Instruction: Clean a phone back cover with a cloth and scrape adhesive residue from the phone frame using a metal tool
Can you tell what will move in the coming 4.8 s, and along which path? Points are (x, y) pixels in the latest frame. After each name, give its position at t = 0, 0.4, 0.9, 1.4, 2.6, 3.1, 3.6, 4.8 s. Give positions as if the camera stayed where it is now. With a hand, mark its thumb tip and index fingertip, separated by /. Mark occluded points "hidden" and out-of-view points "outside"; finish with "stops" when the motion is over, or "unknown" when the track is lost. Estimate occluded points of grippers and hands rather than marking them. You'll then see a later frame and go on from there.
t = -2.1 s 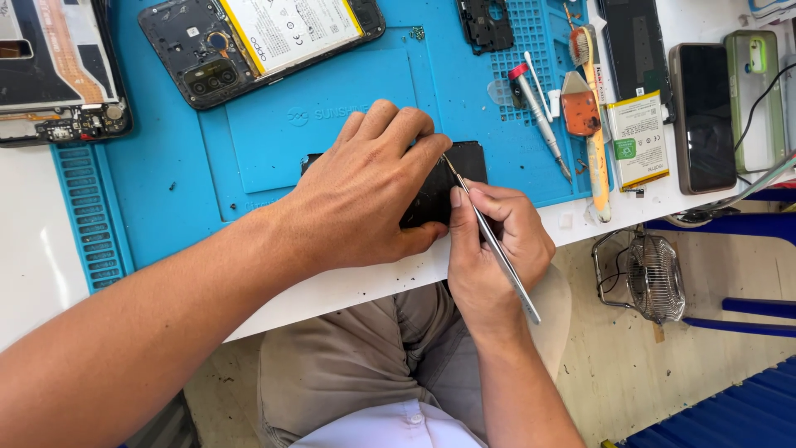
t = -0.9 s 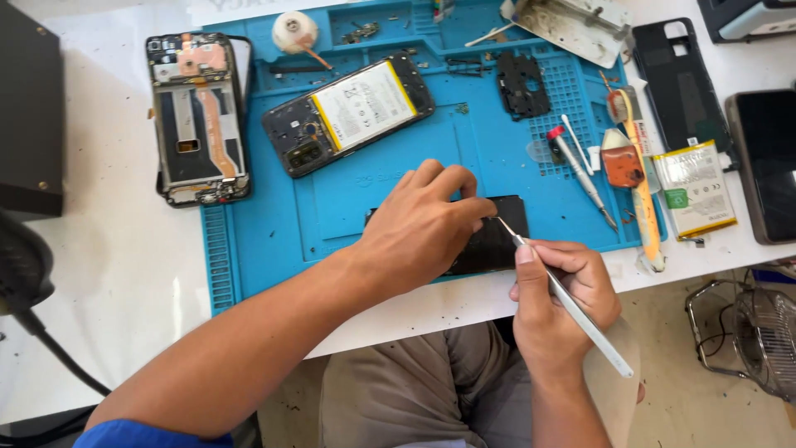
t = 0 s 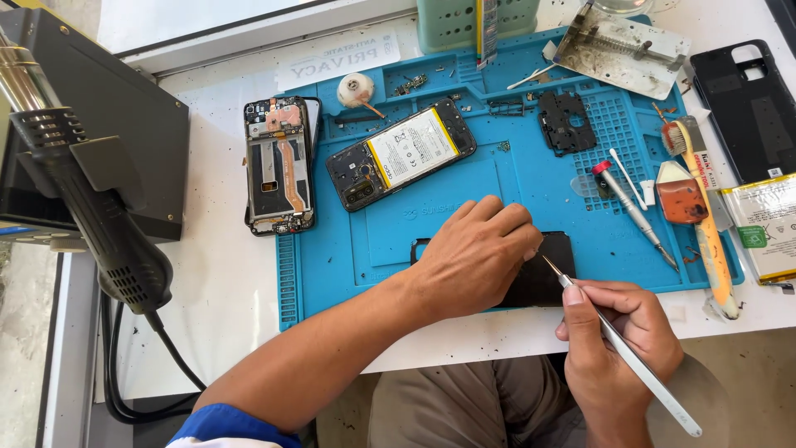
silver metal tweezers: (621, 346) (602, 336) (596, 336) (593, 335) (590, 332) (592, 334) (600, 333) (615, 334)
left hand: (527, 250)/(525, 253) (523, 248)/(522, 252) (526, 248)/(522, 254) (523, 250)/(523, 256) (519, 251)/(520, 253) (492, 243)/(506, 243) (510, 245)/(503, 257) (519, 240)/(503, 249)
right hand: (570, 287)/(582, 293) (560, 281)/(572, 277) (557, 279)/(568, 274) (555, 279)/(568, 274) (553, 280)/(563, 284) (556, 282)/(567, 286) (560, 281)/(567, 287) (571, 285)/(574, 281)

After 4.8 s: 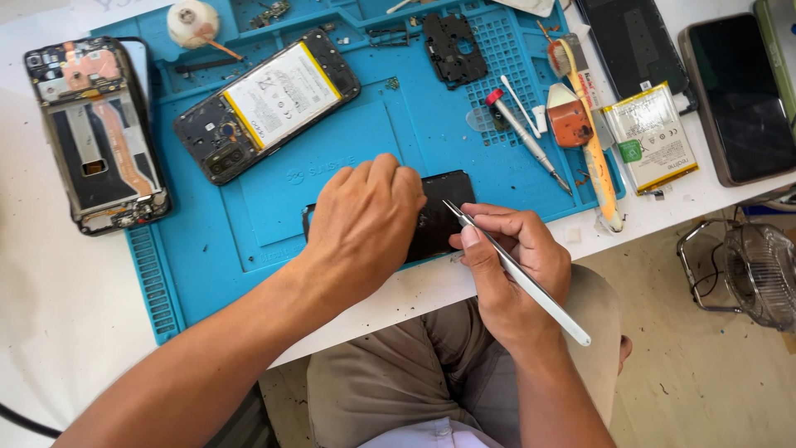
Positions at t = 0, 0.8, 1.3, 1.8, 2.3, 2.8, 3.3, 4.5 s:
silver metal tweezers: (516, 273) (519, 268) (560, 259) (567, 253) (569, 250) (519, 275) (495, 287) (476, 289)
left hand: (417, 191)/(402, 203) (394, 205)/(404, 209) (455, 259)/(462, 260) (461, 249)/(443, 267) (499, 348)/(484, 349) (474, 313)/(433, 289) (428, 264)/(406, 184) (415, 254)/(411, 167)
right hand: (470, 231)/(474, 226) (472, 227)/(475, 224) (518, 221)/(517, 219) (532, 220)/(527, 219) (535, 219)/(529, 218) (466, 248)/(474, 236) (446, 249)/(458, 262) (456, 247)/(465, 261)

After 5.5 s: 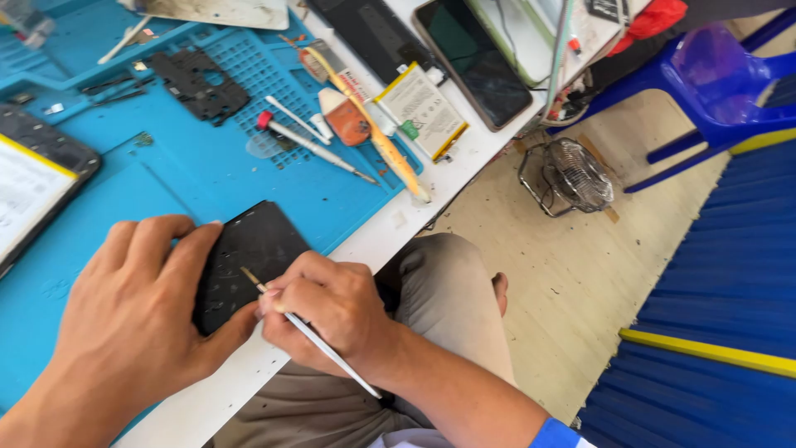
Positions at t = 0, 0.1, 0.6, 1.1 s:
silver metal tweezers: (311, 333) (310, 331) (333, 308) (477, 12)
left hand: (260, 306)/(213, 226) (262, 303)/(214, 225) (257, 312)/(207, 233) (252, 321)/(203, 242)
right hand: (269, 293)/(276, 304) (266, 293)/(275, 302) (280, 294)/(291, 279) (508, 8)/outside

